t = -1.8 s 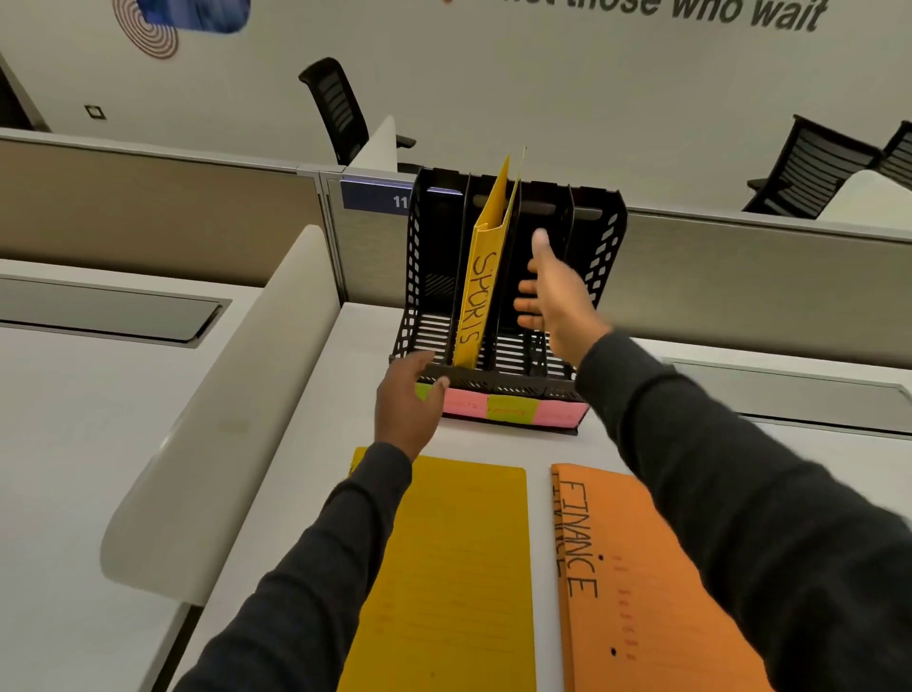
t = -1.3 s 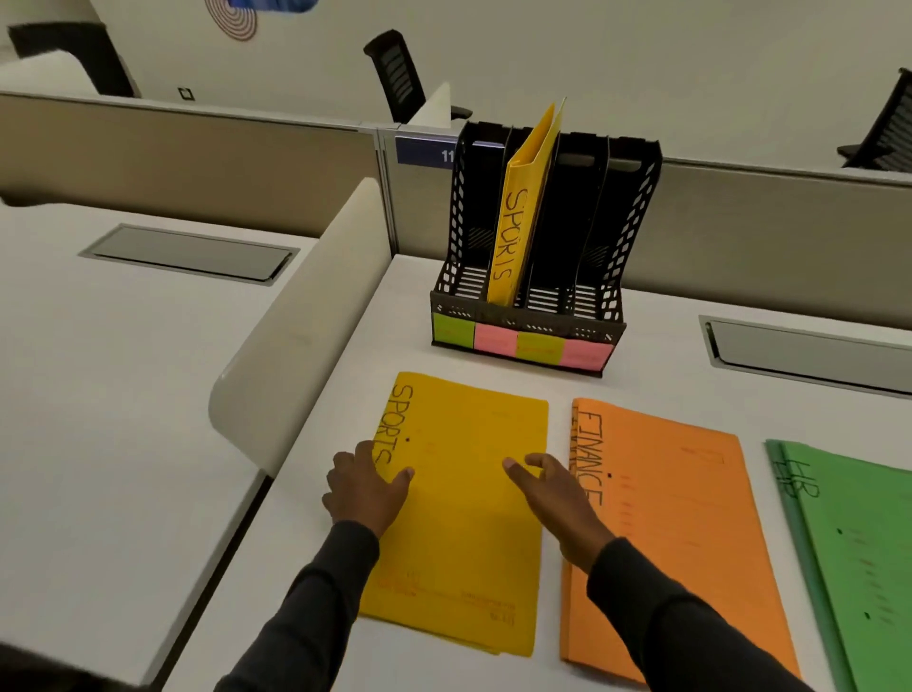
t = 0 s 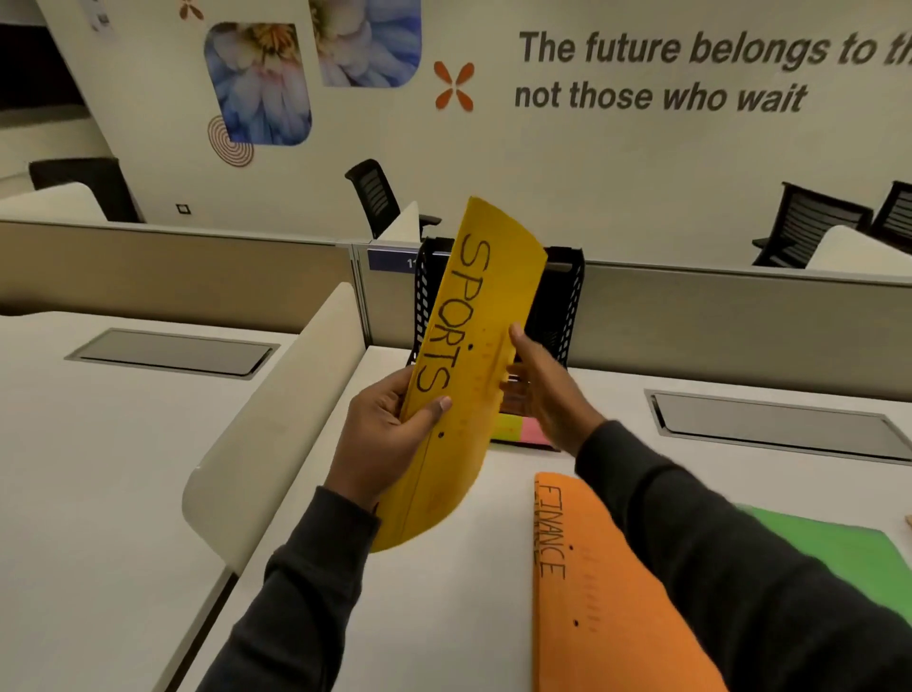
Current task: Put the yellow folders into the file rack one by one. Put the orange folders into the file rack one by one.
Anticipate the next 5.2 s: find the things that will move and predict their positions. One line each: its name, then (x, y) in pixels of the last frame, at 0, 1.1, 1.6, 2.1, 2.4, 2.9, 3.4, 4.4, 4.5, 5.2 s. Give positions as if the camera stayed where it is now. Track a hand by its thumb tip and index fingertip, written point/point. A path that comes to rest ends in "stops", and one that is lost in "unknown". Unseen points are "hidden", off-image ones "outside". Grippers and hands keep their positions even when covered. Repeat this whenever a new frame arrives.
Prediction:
yellow SPORTS folder: (459, 364) (473, 281) (476, 305) (476, 309) (472, 300) stops
orange FINANCE folder: (606, 599) (606, 599) (606, 599) (606, 599) (606, 599) (630, 621) (661, 603) (515, 260) (519, 256) (514, 308)
left hand: (443, 395)/(449, 367) (467, 324)/(469, 312) (465, 360)/(465, 354) (467, 390)/(460, 393) (518, 507)/(496, 511) (586, 609)/(549, 601) (650, 578)/(649, 563) (511, 310)/(520, 289) (512, 312)/(522, 292) (503, 373)/(498, 360)
right hand: (513, 330)/(505, 342) (459, 189)/(480, 204) (476, 240)/(486, 263) (526, 339)/(531, 363) (583, 488)/(592, 490) (698, 674)/(715, 642) (708, 617)/(716, 591) (541, 191)/(513, 224) (542, 188)/(515, 223) (527, 257)/(520, 286)

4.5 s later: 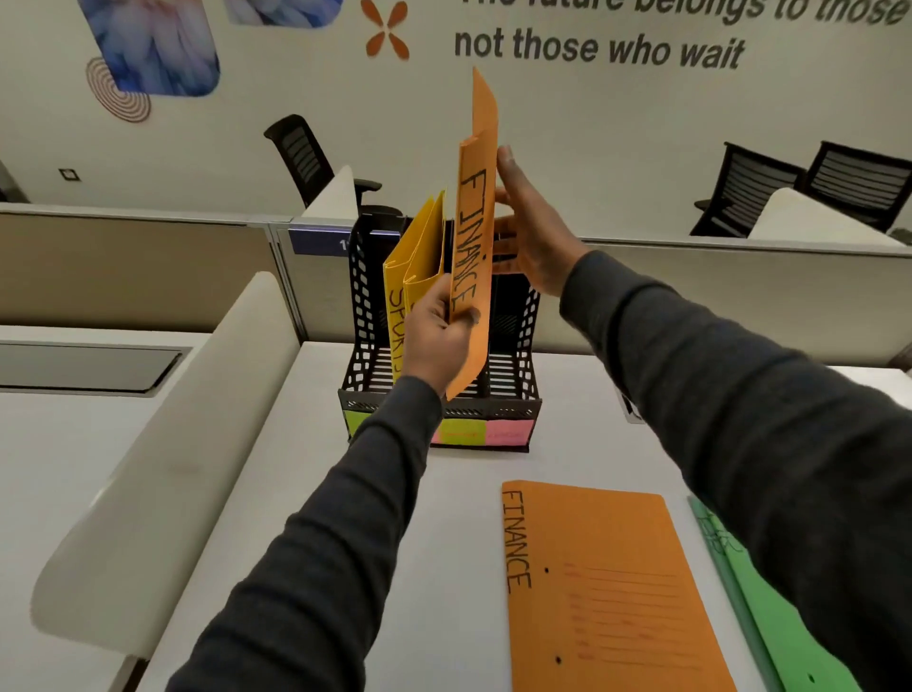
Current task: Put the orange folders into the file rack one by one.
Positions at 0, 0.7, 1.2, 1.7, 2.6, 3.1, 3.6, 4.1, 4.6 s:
orange FINANCE folder: (475, 240) (470, 298) (451, 294) stops
orange FINANCE folder: (606, 592) (606, 592) (606, 592) (670, 688) (599, 407) (509, 197) (485, 262) (477, 301) (482, 306)
left hand: (471, 313)/(482, 289) (463, 380)/(456, 363) (517, 546)/(488, 534) (550, 624)/(514, 623) (554, 425)/(565, 395) (491, 319)/(495, 307) (477, 353)/(481, 317) (467, 369)/(474, 347) (467, 404)/(463, 378)
right hand: (504, 154)/(469, 199) (486, 243)/(478, 275) (580, 478)/(574, 478) outside/(681, 639) (574, 305)/(540, 320) (518, 134)/(481, 191) (505, 184)/(473, 240) (489, 212)/(479, 249) (510, 335)/(508, 360)

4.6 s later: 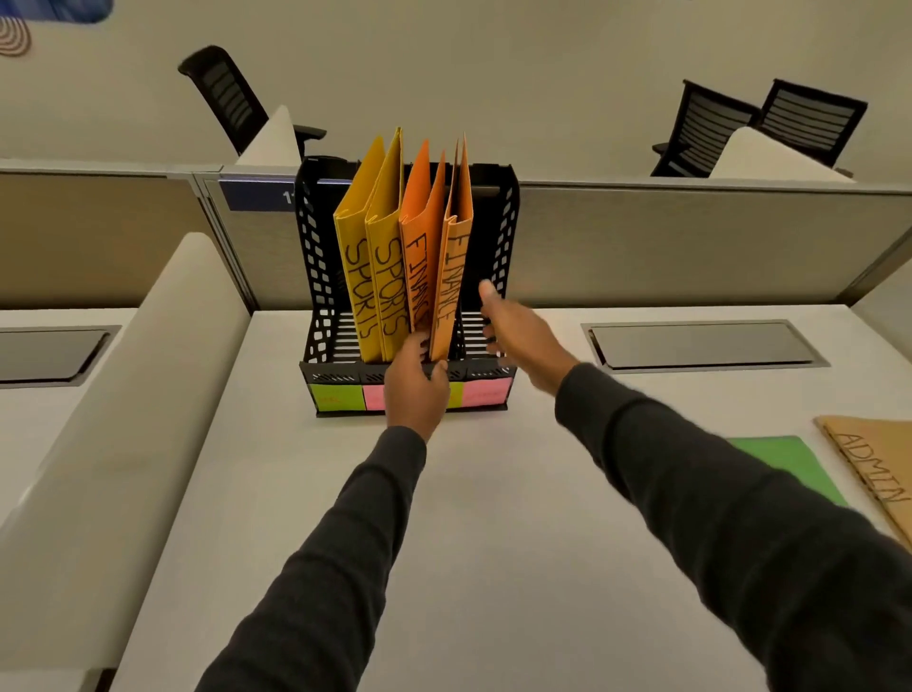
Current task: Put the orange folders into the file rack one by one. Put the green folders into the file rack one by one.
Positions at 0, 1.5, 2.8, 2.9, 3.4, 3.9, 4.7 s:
bright green HR folder: (784, 464) outside (646, 605) (612, 611) (599, 633) (655, 654) (210, 471)
brown ADMIN folder: (876, 464) outside outside outside (594, 617) stops
left hand: (443, 369)/(437, 341) (788, 581)/(717, 556) (543, 576)/(521, 577) (522, 583)/(496, 580) (508, 598)/(467, 586) (580, 597)/(560, 576) (194, 482)/(169, 454)
right hand: (487, 291)/(483, 319) outside (758, 621)/(768, 563) (733, 634)/(745, 574) (639, 661)/(650, 598) (647, 637)/(649, 591) (221, 356)/(239, 386)

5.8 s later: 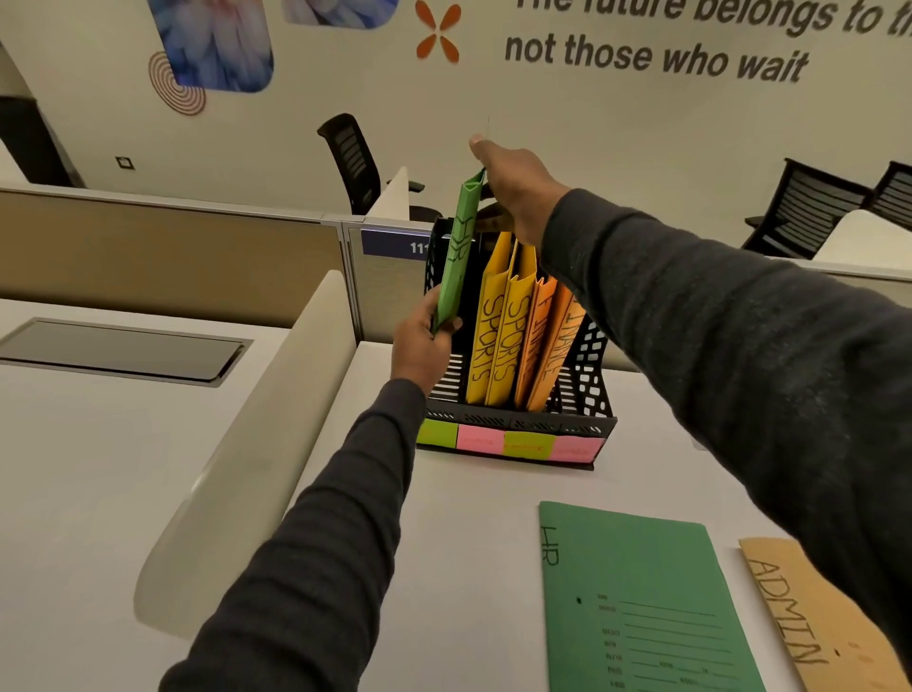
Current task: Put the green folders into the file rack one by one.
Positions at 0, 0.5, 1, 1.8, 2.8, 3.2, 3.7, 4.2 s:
bright green HR folder: (459, 254) (449, 302) (408, 284) stops
dull green HR folder: (641, 602) (641, 602) (641, 602) outside (450, 203) (456, 237) (441, 291) (443, 288)
left hand: (451, 327)/(452, 293) (443, 367)/(412, 334) (563, 611)/(520, 576) outside/(657, 687) (449, 334)/(446, 298) (449, 334)/(441, 308) (428, 365)/(430, 347) (430, 408)/(417, 385)
right hand: (473, 143)/(476, 172) (460, 225)/(479, 204) (625, 592)/(630, 554) outside (466, 105)/(444, 173) (457, 132)/(459, 176) (434, 208)/(447, 226) (454, 273)/(481, 232)

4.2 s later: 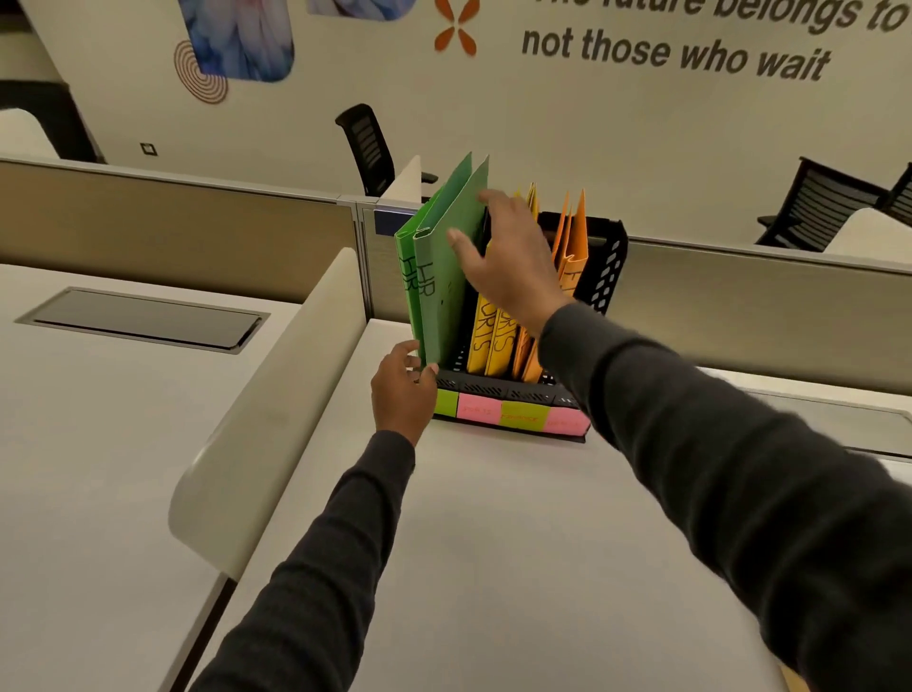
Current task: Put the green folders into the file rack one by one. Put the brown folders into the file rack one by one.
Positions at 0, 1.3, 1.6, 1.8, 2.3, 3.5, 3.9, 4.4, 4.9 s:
brown ADMIN folder: hidden (806, 653) (783, 649) (725, 633) (718, 612) (634, 202) (614, 244) (587, 299) (579, 285)
left hand: (432, 370)/(421, 349) (843, 675)/(804, 660) (809, 660)/(766, 645) (742, 634)/(708, 629) (779, 601)/(751, 590) (630, 299)/(641, 259) (609, 308)/(615, 271) (581, 363)/(584, 339) (601, 452)/(592, 442)
right hand: (455, 241)/(482, 206) outside outside (873, 683)/outside (830, 641)/(849, 636) (674, 140)/(630, 190) (669, 157)/(622, 214) (616, 225)/(606, 257) (707, 363)/(685, 376)

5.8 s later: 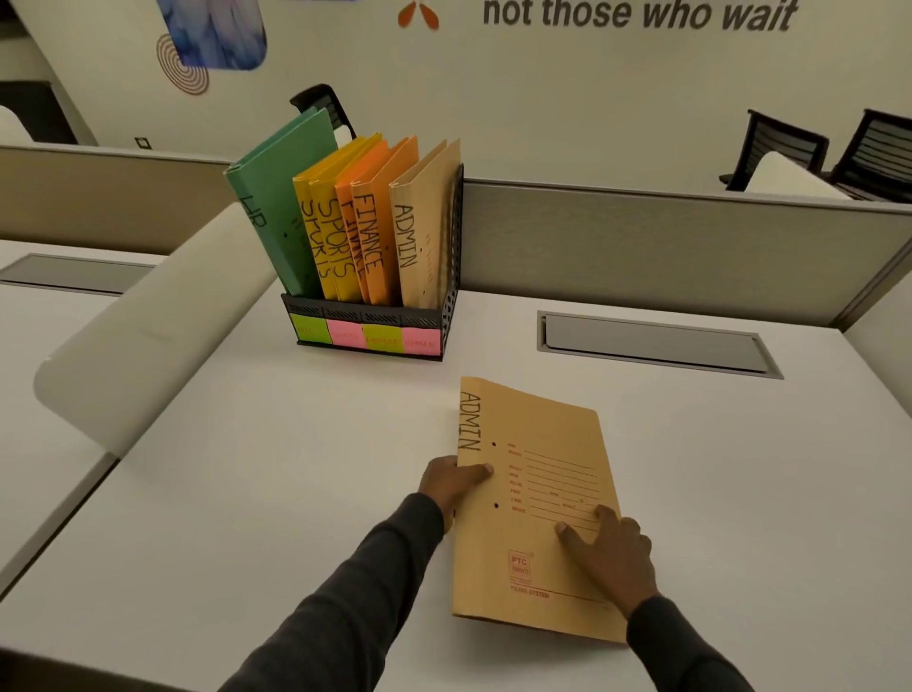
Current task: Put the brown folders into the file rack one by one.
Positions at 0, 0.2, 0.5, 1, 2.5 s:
brown ADMIN folder: (534, 507) (522, 475) (453, 340) (399, 153) (450, 182)
left hand: (488, 465)/(485, 465) (474, 426)/(480, 420) (415, 322)/(424, 303) (372, 195)/(375, 175) (423, 253)/(430, 234)
right hand: (558, 522)/(594, 509) (531, 476)/(560, 472) (464, 317)/(476, 334) (401, 76)/(395, 117) (441, 93)/(429, 115)

